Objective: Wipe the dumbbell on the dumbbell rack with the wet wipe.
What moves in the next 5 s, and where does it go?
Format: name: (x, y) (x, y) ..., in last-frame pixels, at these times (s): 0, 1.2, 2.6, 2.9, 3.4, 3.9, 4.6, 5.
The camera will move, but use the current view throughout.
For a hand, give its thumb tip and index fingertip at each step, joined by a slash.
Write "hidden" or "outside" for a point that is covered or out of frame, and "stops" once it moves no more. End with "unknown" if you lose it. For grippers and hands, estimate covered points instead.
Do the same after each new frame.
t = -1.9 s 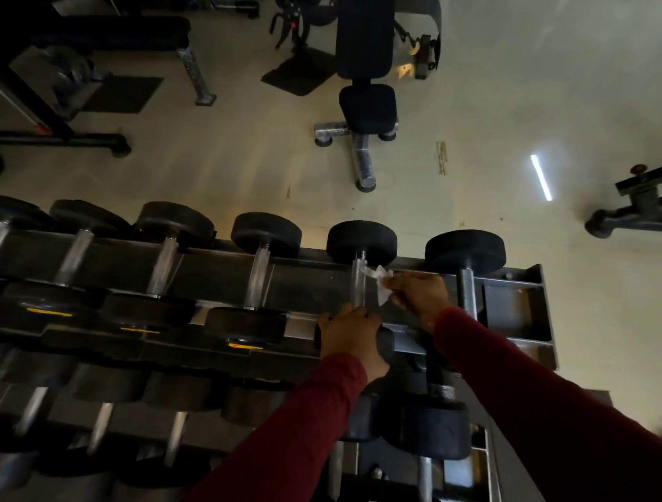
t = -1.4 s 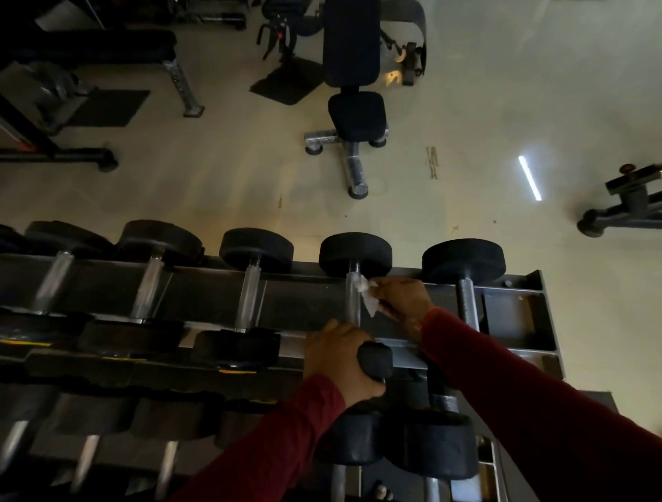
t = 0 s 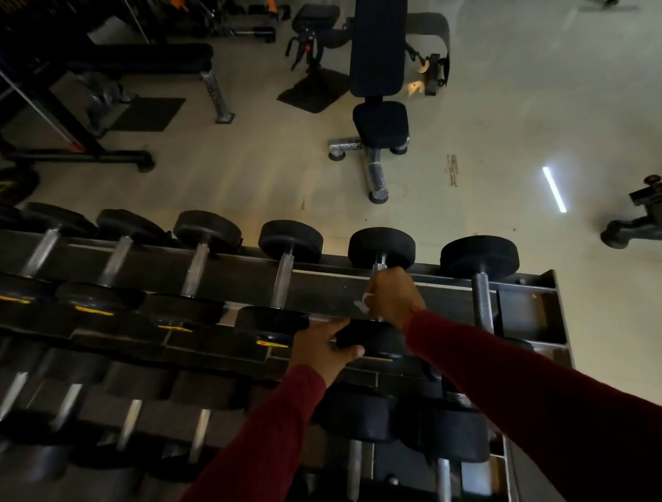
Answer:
white wet wipe: (363, 302) (472, 319) (471, 324) (490, 321) (480, 286) (485, 276) (487, 277) (472, 277)
left hand: (367, 352)/(350, 320) (497, 364)/(471, 334) (496, 367)/(468, 334) (495, 367)/(468, 333) (495, 367)/(471, 333) stops
right hand: (365, 295)/(373, 294) (481, 310)/(489, 308) (481, 314)/(485, 310) (499, 319)/(499, 321) (489, 285)/(487, 290) (497, 273)/(491, 279) (498, 275)/(496, 286) (476, 277)/(477, 282)

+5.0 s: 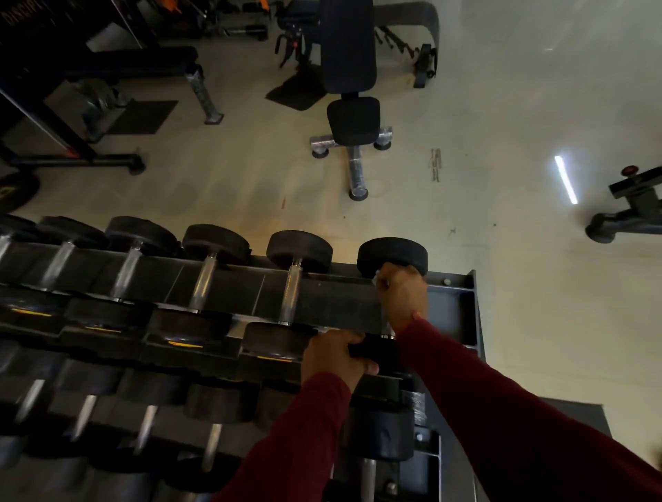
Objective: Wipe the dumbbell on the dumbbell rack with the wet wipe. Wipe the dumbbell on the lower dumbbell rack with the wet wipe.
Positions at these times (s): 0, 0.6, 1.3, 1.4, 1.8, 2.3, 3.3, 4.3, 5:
white wet wipe: (376, 278) (382, 281) (386, 315) (383, 304) (380, 323) (414, 299) (391, 309) (355, 315) outside
left hand: (377, 368)/(365, 337) (378, 366)/(363, 334) (379, 367)/(363, 333) (381, 368)/(364, 334) (377, 363)/(367, 333) (418, 378)/(410, 339) (406, 368)/(391, 334) (322, 371)/(318, 347) outside
right hand: (381, 278)/(381, 283) (396, 281)/(391, 276) (396, 315)/(402, 318) (396, 297)/(397, 301) (388, 314)/(387, 310) (420, 297)/(421, 297) (397, 301)/(405, 309) (356, 309)/(367, 306) outside

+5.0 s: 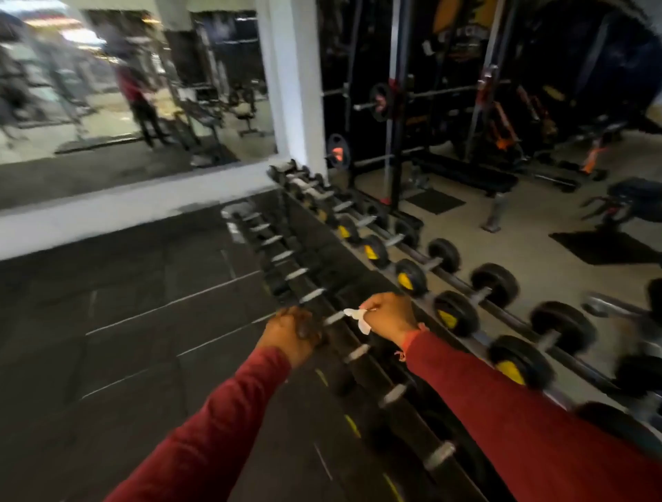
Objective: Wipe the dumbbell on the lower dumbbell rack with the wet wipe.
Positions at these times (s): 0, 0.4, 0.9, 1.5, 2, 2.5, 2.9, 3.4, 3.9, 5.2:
white wet wipe: (359, 319) (184, 296) (136, 231) (142, 184) (187, 169) (226, 181) (243, 200) (249, 217) (252, 222) (249, 215)
left hand: (318, 337)/(311, 323) (136, 308)/(129, 296) (95, 232)/(89, 227) (114, 184)/(114, 182) (169, 170)/(171, 168) (212, 180)/(216, 181) (230, 199)/(234, 203) (239, 211)/(242, 215) stops
right hand: (367, 321)/(359, 312) (191, 294)/(185, 290) (140, 230)/(132, 227) (145, 183)/(142, 182) (189, 169)/(186, 169) (226, 180)/(226, 182) (242, 200)/(244, 201) (246, 218)/(249, 217) (250, 223)/(251, 222) (248, 216)/(249, 216)

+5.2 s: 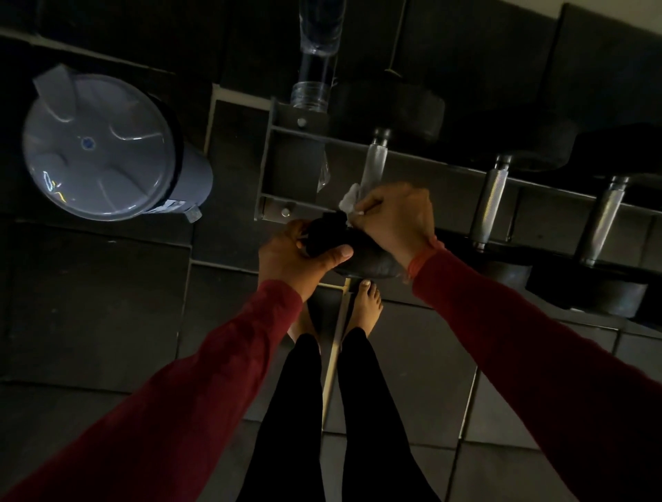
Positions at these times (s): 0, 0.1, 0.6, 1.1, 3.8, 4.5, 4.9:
white wet wipe: (351, 201) (347, 199) (342, 202) (340, 205) (391, 153) (365, 148) (388, 156)
left hand: (348, 253)/(322, 231) (347, 254)/(322, 229) (348, 254)/(319, 229) (347, 254)/(318, 230) (359, 254)/(337, 239) stops
right hand: (352, 212)/(358, 209) (347, 207)/(352, 203) (343, 201)/(353, 203) (348, 194)/(353, 188) (391, 162)/(392, 155) (369, 142)/(377, 152) (384, 165)/(390, 159)

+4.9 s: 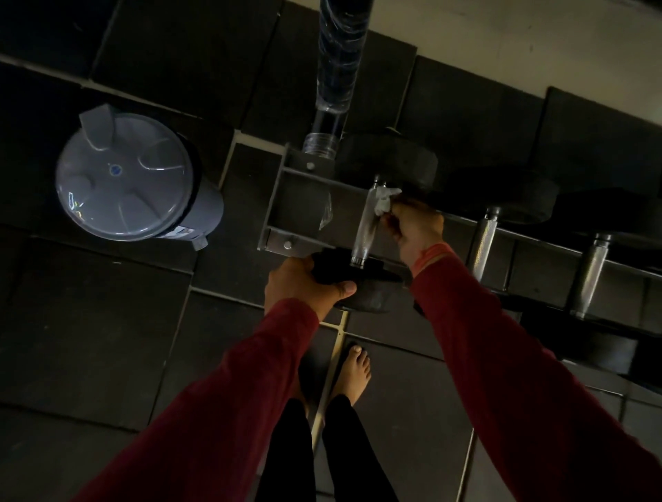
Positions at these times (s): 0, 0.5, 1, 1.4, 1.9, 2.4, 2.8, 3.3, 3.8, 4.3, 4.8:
white wet wipe: (386, 199) (387, 206) (386, 212) (367, 215) (359, 204) (358, 209) (419, 241) (477, 276) (471, 273) (473, 274) (462, 269)
left hand: (352, 285)/(333, 272) (353, 285)/(334, 271) (353, 283)/(333, 271) (353, 283)/(333, 269) (353, 282)/(330, 265) (356, 282)/(330, 262) (386, 290)/(374, 255) (489, 324)/(452, 292) (486, 323)/(454, 293) (490, 321)/(454, 291) (488, 321)/(449, 290)
right hand: (382, 207)/(387, 202) (388, 212)/(388, 205) (386, 219)/(383, 207) (364, 214)/(370, 212) (363, 200)/(365, 207) (359, 204)/(361, 204) (421, 237)/(418, 231) (469, 288)/(494, 285) (464, 283)/(483, 278) (468, 280)/(486, 279) (461, 278)/(472, 269)

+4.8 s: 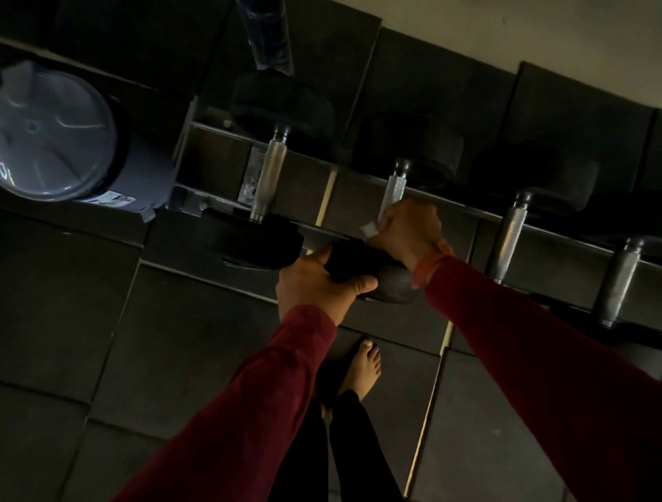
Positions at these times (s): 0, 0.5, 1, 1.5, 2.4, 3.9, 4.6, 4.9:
white wet wipe: (369, 230) (380, 235) (387, 242) (385, 239) (416, 182) (405, 174) (405, 187) (400, 225)
right hand: (366, 238)/(380, 230) (376, 245)/(394, 242) (402, 248)/(397, 246) (397, 245)/(397, 243) (405, 187)/(412, 189) (389, 166)/(402, 179) (400, 187)/(402, 196) (397, 229)/(394, 231)

